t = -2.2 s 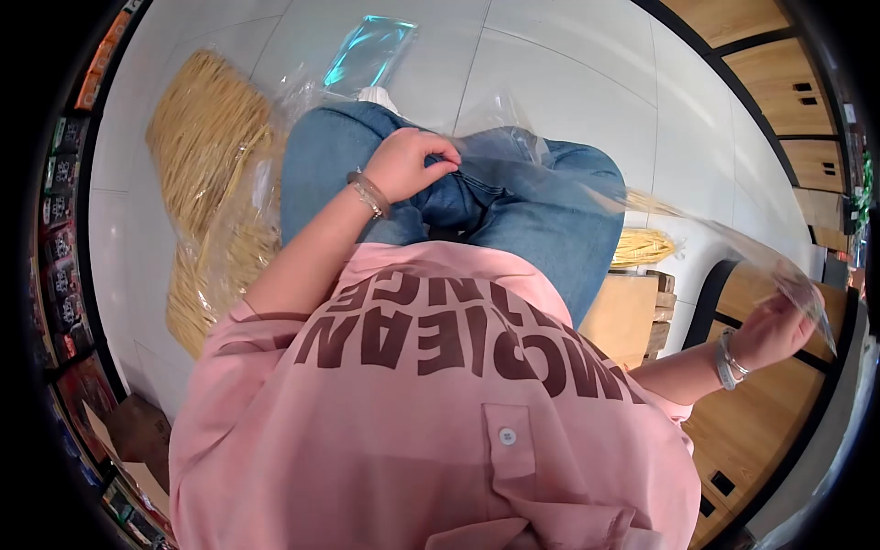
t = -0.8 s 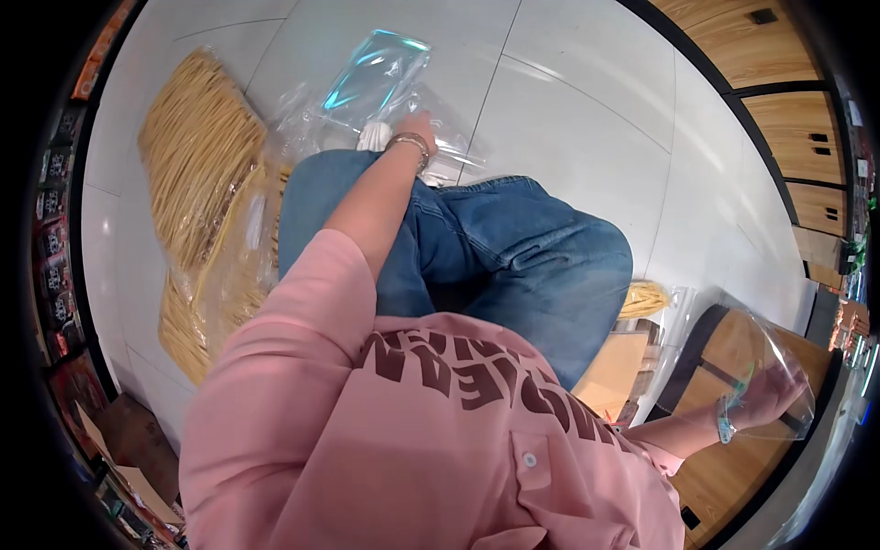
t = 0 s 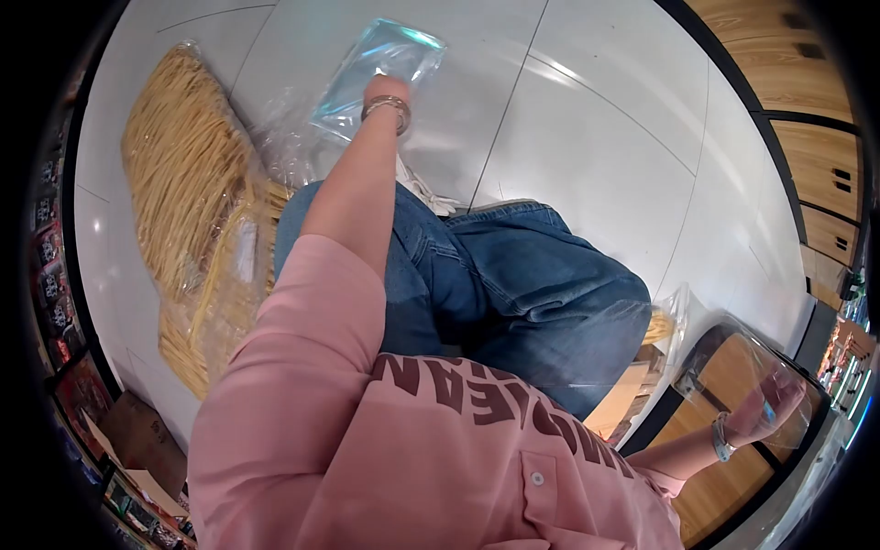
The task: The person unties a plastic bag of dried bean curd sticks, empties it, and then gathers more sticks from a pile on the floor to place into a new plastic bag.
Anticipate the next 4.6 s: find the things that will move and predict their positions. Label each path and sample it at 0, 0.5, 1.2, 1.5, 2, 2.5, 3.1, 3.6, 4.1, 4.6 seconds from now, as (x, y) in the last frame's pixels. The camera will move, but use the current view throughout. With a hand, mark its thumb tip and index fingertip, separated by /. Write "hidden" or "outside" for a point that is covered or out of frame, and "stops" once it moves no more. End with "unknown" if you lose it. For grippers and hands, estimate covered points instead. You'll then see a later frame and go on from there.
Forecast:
long clear plastic bag: (722, 357) (726, 387) (654, 468) (661, 427) (531, 374) (443, 422) (389, 404) (457, 410) (440, 418) (422, 439)
single dried bean curd stick: hidden hidden hidden hidden hidden hidden hidden (229, 234) (120, 476) outside
left hand: (396, 84)/(395, 90) (375, 95)/(351, 90) (512, 398)/(524, 358) (435, 385)/(451, 355) (424, 377)/(425, 381) (443, 446)/(421, 431) (324, 421)/(305, 422) (225, 276)/(215, 267) (127, 480)/(109, 455) outside
right hand: (792, 397)/(797, 381) (800, 415)/(808, 402) unknown

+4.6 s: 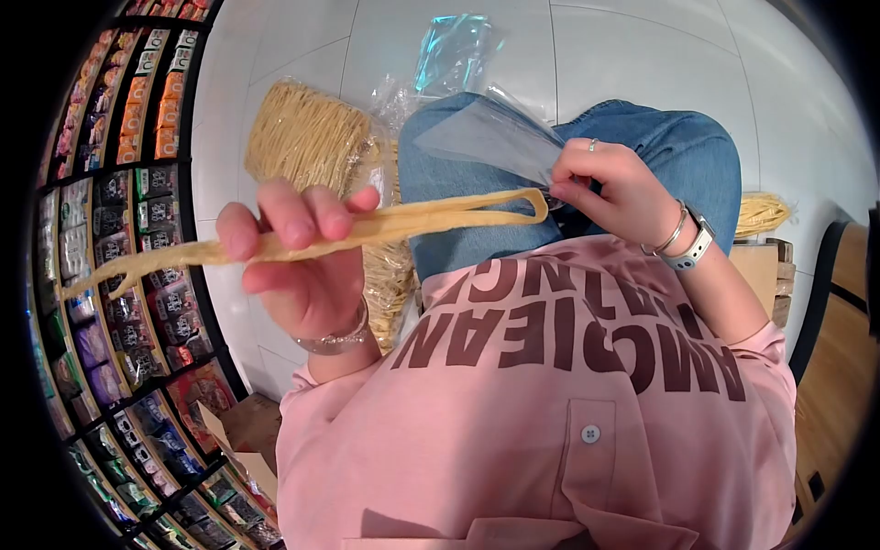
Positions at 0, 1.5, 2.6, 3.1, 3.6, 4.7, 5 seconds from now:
long clear plastic bag: (492, 137) (541, 86) (584, 79) (561, 1) hidden (494, 23) (568, 46)
single dried bean curd stick: (309, 236) (361, 0) outside outside hidden (477, 54) (527, 94)
left hand: (250, 305)/(248, 253) (501, 26)/outside unknown
right hand: (559, 194)/(572, 188) (591, 55)/(597, 57) unknown

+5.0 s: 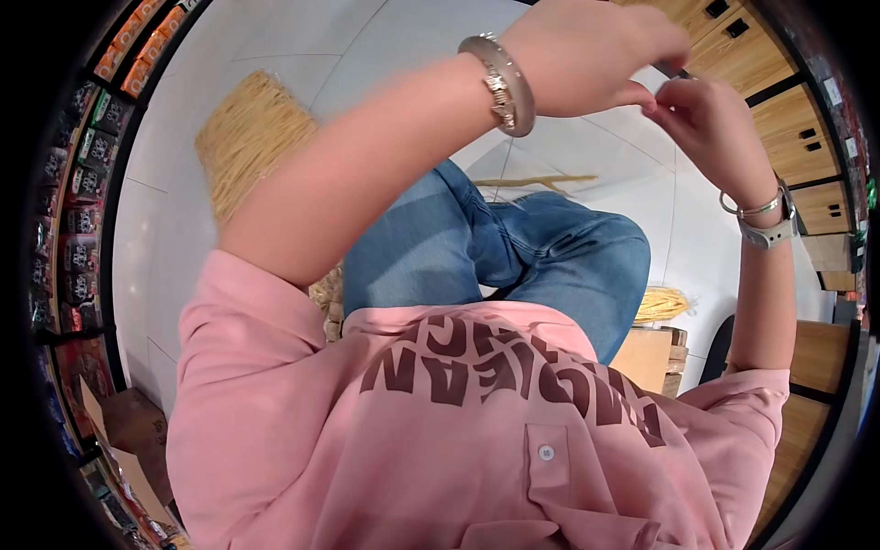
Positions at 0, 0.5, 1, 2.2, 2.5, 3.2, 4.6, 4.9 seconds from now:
long clear plastic bag: (577, 158) (619, 160) (654, 186) (602, 162) (594, 156) (570, 200) (560, 191) (563, 191)
single dried bean curd stick: (536, 180) (587, 162) (620, 183) (576, 157) (568, 161) (574, 182) (561, 168) (562, 169)
left hand: (640, 93)/(653, 61) (468, 154)/(478, 115) (496, 146)/(492, 142) (447, 77)/(447, 77) (433, 83)/(432, 77) (313, 289)/(299, 268) (279, 266)/(271, 269) (316, 277)/(306, 282)
right hand: (654, 110)/(667, 107) (787, 178)/(775, 169) (829, 225)/(819, 214) (779, 226)/(768, 224) (767, 200)/(755, 195) (605, 259)/(605, 256) (590, 258)/(592, 255) (590, 258)/(592, 255)

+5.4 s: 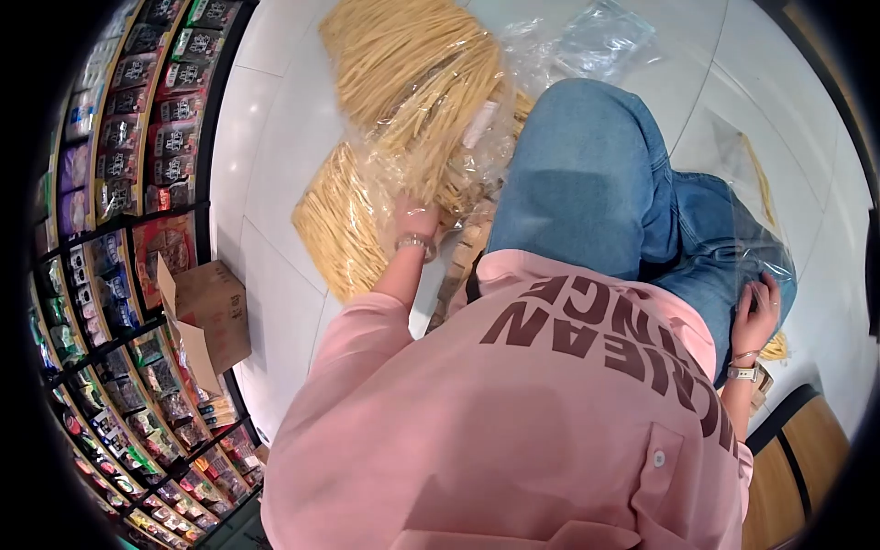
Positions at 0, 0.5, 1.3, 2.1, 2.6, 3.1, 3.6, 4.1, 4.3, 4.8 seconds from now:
long clear plastic bag: (749, 206) (747, 213) (760, 246) hidden hidden hidden (805, 277) hidden (860, 265) (838, 219)
single dried bean curd stick: (760, 181) (762, 182) (777, 228) hidden hidden hidden hidden hidden hidden hidden
small bunch of dried bean curd sticks: (440, 151) (436, 181) (524, 120) hidden hidden (775, 154) (853, 219) hidden (848, 277) (816, 212)
left hand: (433, 203)/(410, 186) (443, 245)/(431, 241) (344, 308)/(351, 239) (832, 265)/(844, 223) (833, 273)/(844, 227) (806, 250)/(817, 200) (854, 262)/(859, 218) unknown
right hand: (752, 287)/(754, 285) (746, 288)/(747, 286) (749, 291)/(748, 285) (770, 281)/(765, 280) (772, 280)/(780, 279) (778, 276)/(785, 277) (825, 264)/(834, 262) unknown

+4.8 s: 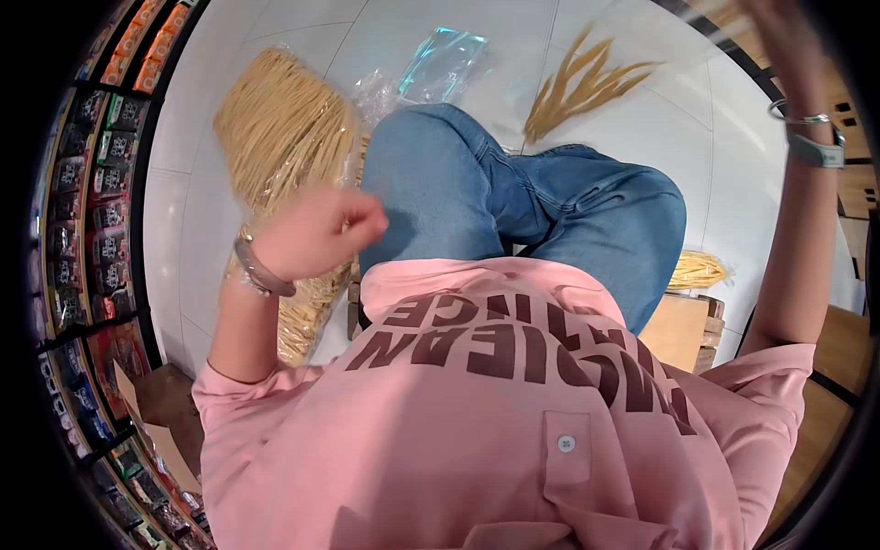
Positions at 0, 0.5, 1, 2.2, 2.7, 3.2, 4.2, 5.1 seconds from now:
long clear plastic bag: (612, 76) (585, 84) (583, 103) (558, 108) (573, 106) (554, 108) stops
small bunch of dried bean curd sticks: (580, 87) (556, 108) (560, 119) (537, 122) (552, 120) (534, 119) stops
thick bunch of dried bean curd sticks: hidden hidden hidden (335, 188) (326, 198) (332, 199) (338, 235) (324, 279)
left hand: (368, 227)/(362, 232) (314, 234)/(294, 214) (313, 217)/(312, 221) (326, 211)/(315, 195) (307, 223)/(305, 224) (329, 234)/(318, 230) (333, 243)/(331, 263) (334, 294)/(333, 289)
right hand: outside outside (667, 7)/(677, 14) (644, 22)/(654, 25) (648, 21)/(654, 23) (629, 27)/(636, 24) (634, 38)/(640, 35) (618, 39)/(626, 35)

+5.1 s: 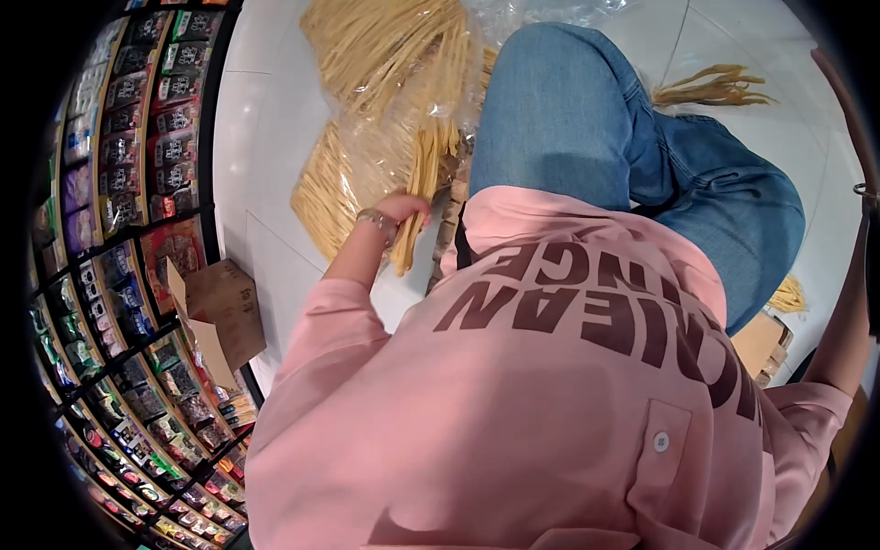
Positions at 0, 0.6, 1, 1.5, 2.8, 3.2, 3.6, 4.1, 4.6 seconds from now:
long clear plastic bag: (732, 85) (761, 80) (765, 97) (785, 67) (765, 58) (747, 51) (749, 49) (759, 42) (740, 19)
small bunch of dried bean curd sticks: (711, 88) (751, 88) (765, 113) (782, 96) (749, 96) (730, 66) (729, 62) hidden hidden
thick bunch of dried bean curd sticks: (419, 192) (396, 131) hidden hidden hidden hidden hidden hidden (728, 28)
left hand: (429, 211)/(428, 205) (375, 272)/(391, 225) unknown

